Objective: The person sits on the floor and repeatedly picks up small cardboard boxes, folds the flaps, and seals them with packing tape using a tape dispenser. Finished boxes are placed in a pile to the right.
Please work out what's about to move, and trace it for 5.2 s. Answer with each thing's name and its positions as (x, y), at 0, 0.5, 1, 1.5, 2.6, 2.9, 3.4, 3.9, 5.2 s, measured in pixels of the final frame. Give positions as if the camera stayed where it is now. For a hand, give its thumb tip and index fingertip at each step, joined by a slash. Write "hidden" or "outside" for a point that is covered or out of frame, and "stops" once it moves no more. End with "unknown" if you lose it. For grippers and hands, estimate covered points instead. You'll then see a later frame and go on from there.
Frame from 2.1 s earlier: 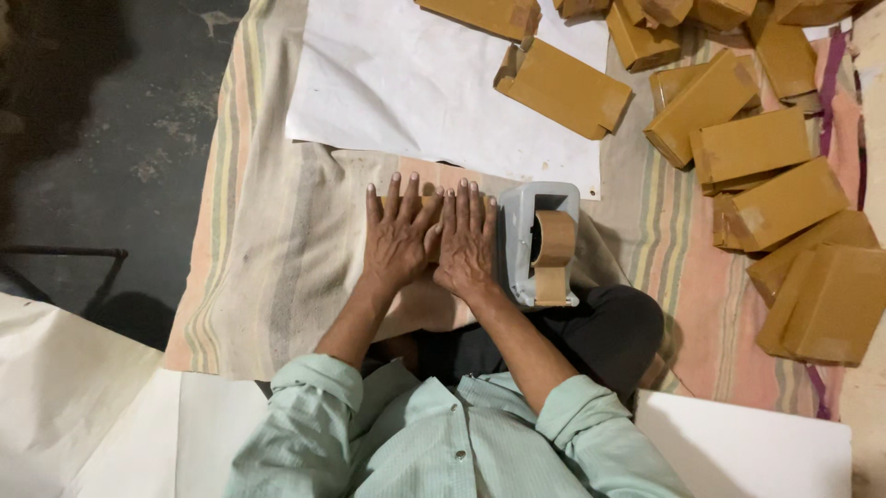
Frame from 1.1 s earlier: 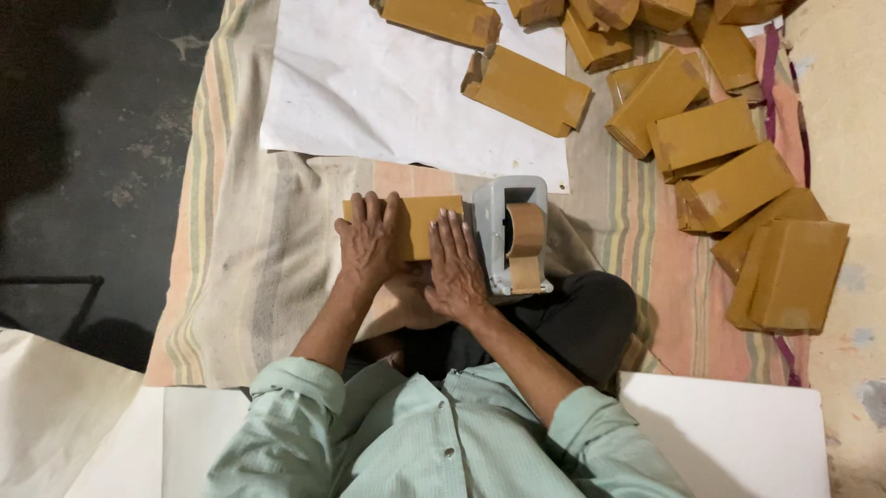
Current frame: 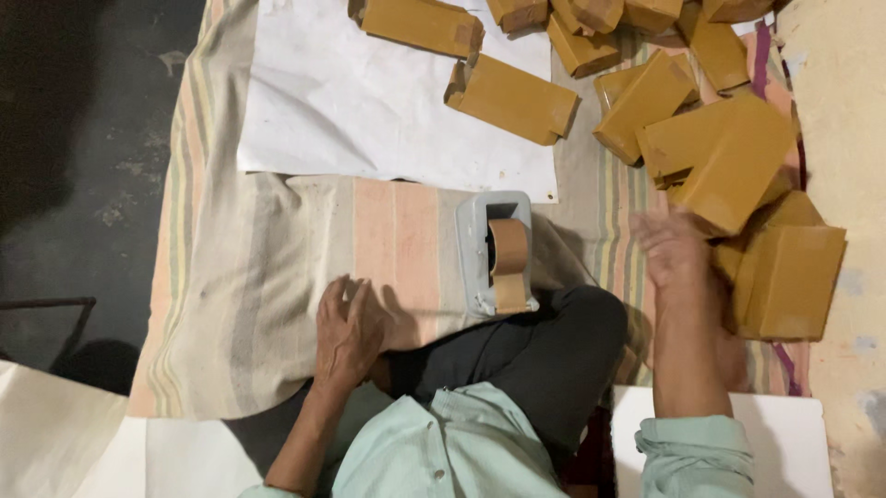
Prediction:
brown cardboard box: (512, 100) (512, 100) (509, 113) (458, 145) (380, 291) (372, 302) (380, 337) (381, 349) (397, 354)
left hand: (380, 318)/(367, 278) (375, 302)/(343, 264) (377, 295)/(345, 258) (377, 296)/(345, 261) (364, 258)/(327, 240) (365, 251)/(326, 218) (379, 261)/(364, 264) (374, 275)/(376, 278) (385, 306)/(405, 280)
right hand: (672, 213)/(662, 211) (498, 178)/(525, 114) (536, 147)/(539, 126) (546, 164)/(554, 170) (408, 280)/(421, 261) (402, 285)/(399, 251) (406, 284)/(426, 242) (418, 273)/(427, 262) (430, 292)/(421, 264)

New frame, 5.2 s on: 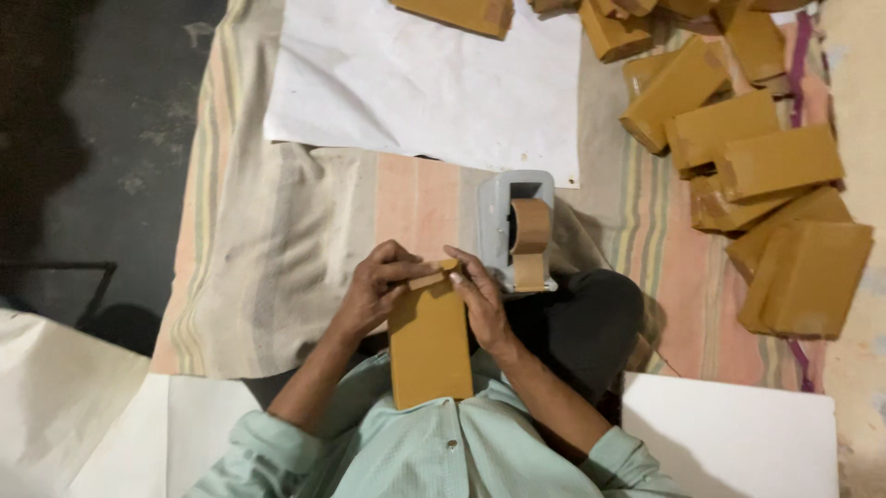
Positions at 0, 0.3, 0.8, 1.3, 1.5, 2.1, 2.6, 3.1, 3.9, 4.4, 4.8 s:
brown cardboard box: (429, 336) (428, 340) (433, 343) (436, 340) (427, 315) (419, 324) (425, 324) (425, 327) (402, 297) (407, 300) (408, 306)
left hand: (410, 291)/(432, 265) (404, 297)/(431, 275) (432, 302)/(438, 259) (439, 292)/(442, 270) (451, 273)/(458, 255) (481, 287)/(504, 280) (482, 291)/(508, 276) (488, 294)/(507, 280) (418, 301)/(367, 252) (419, 325)/(378, 278) (407, 341)/(416, 301)
right hand: (454, 278)/(445, 251) (451, 280)/(446, 256) (472, 306)/(468, 275) (535, 264)/(536, 276) (532, 268)/(528, 280) (539, 271)/(539, 283) (536, 316)/(529, 327) (525, 322)/(523, 337) (451, 309)/(444, 324) (424, 310)/(433, 326) (419, 318)/(419, 333)

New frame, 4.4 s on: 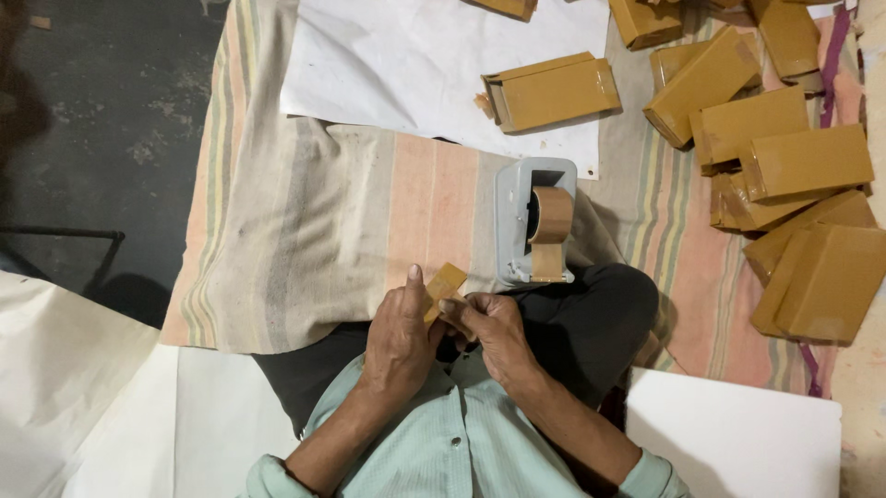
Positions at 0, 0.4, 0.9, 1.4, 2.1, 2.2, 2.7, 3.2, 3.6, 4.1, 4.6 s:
brown cardboard box: (435, 293) (434, 299) (421, 313) (408, 324) (384, 307) (382, 296) (408, 299) (424, 280) (440, 284) (446, 292) (441, 286)
left hand: (444, 318)/(409, 270) (432, 334)/(444, 294) (422, 340)/(438, 288) (378, 335)/(425, 272) (402, 237)/(366, 248) (383, 222)/(354, 236) (397, 198)/(376, 234) (367, 196)/(366, 246) (361, 236)/(371, 248) (435, 223)/(437, 218) (425, 219)/(432, 241)
right hand: (448, 304)/(456, 320) (444, 312)/(442, 326) (423, 326)/(427, 325) (431, 297)/(437, 264) (392, 347)/(407, 297) (394, 338)/(414, 295) (462, 320)/(449, 270) (481, 327)/(490, 255) (480, 289)/(515, 236) (466, 232)/(492, 203) (456, 251)/(470, 231)

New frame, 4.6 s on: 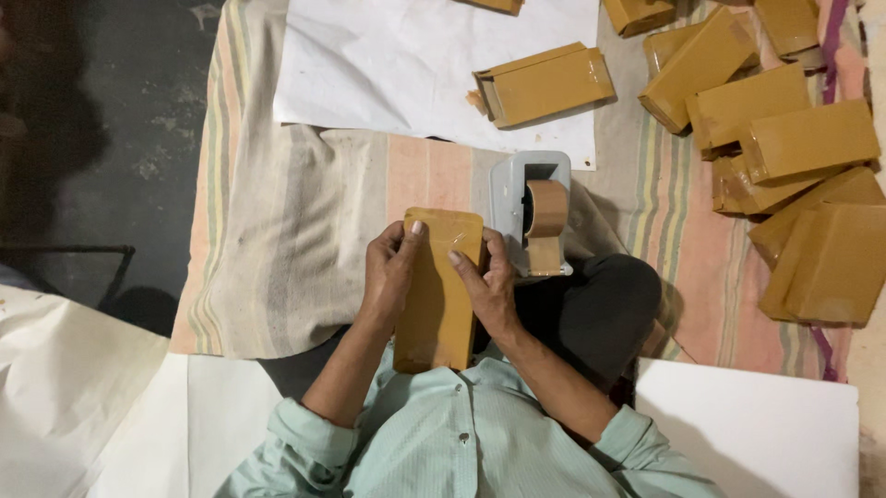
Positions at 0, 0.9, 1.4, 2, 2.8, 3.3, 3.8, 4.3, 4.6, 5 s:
brown cardboard box: (438, 290) (447, 296) (446, 300) (443, 313) (411, 218) (425, 215) (430, 214) (429, 219) (412, 209) (412, 213)
left hand: (418, 225)/(427, 246) (430, 228)/(431, 218) (429, 223)/(429, 243) (439, 241)/(442, 250) (386, 223)/(340, 201) (401, 227)/(360, 197) (427, 193)/(386, 149) (420, 267)/(392, 186) (386, 257)/(384, 188) (372, 269)/(384, 193)
right hand: (452, 255)/(465, 234) (461, 253)/(469, 255) (467, 253)/(484, 234) (468, 252)/(472, 254) (459, 224)/(474, 211) (457, 216)/(460, 183) (450, 217)/(462, 177) (428, 247)/(452, 193) (438, 248)/(442, 210) (453, 243)/(441, 209)

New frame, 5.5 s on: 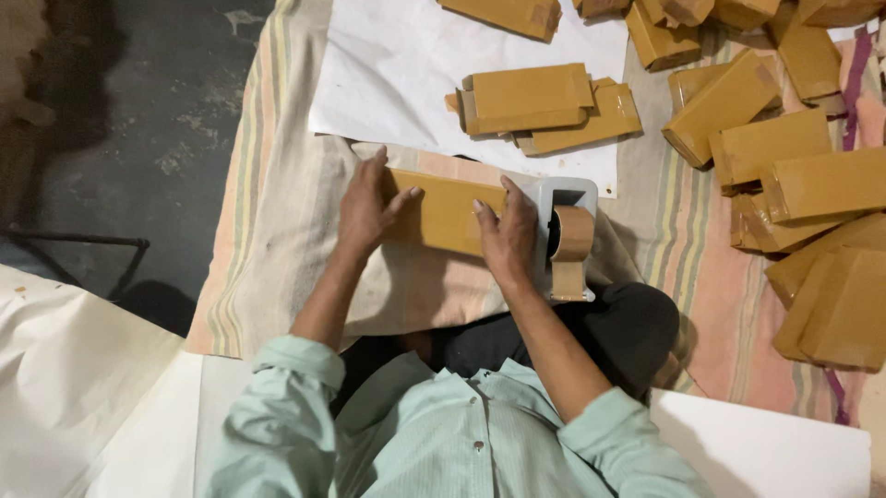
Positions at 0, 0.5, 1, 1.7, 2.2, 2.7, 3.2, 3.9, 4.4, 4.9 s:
left hand: (417, 194)/(381, 152) (418, 236)/(375, 203) (393, 208)/(380, 185) (433, 258)/(434, 218) (463, 251)/(479, 207) (487, 264)/(498, 197) (468, 258)/(478, 216) (405, 210)/(379, 182) (403, 229)/(382, 209) (420, 185)/(403, 166)
right hand: (478, 209)/(509, 184) (454, 220)/(494, 181) (456, 219)/(493, 182) (455, 240)/(485, 198) (469, 291)/(480, 238) (479, 283)/(512, 227) (475, 274)/(502, 214) (493, 270)/(525, 209) (482, 266)/(501, 219) (478, 267)/(489, 222)

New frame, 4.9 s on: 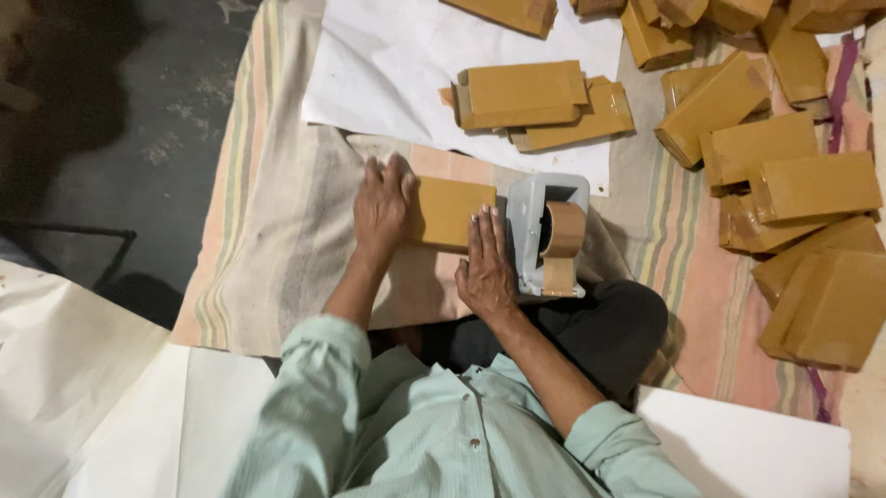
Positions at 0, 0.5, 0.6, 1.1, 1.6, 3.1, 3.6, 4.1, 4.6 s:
brown cardboard box: (440, 213) (428, 216) (423, 214) (417, 261) (715, 116) (803, 88) stops
brown cardboard box with open flaps: (581, 119) (581, 119) (581, 119) (581, 119) (581, 119) (571, 129) outside (422, 261) (414, 254)
left hand: (408, 177)/(392, 158) (392, 215)/(366, 195) (387, 217)/(362, 198) (351, 259)/(341, 220) (381, 271)/(381, 261) (383, 250)/(386, 251) (388, 230)/(393, 231) (371, 220)/(392, 193) (406, 210)/(353, 182)
right hand: (465, 260)/(476, 215) (461, 250)/(474, 217) (464, 249)/(479, 216) (475, 301)/(466, 286) (723, 156)/(705, 153) (591, 128)/(599, 123) (773, 21)/(799, 15) (450, 239)/(450, 220) (414, 230)/(406, 209)

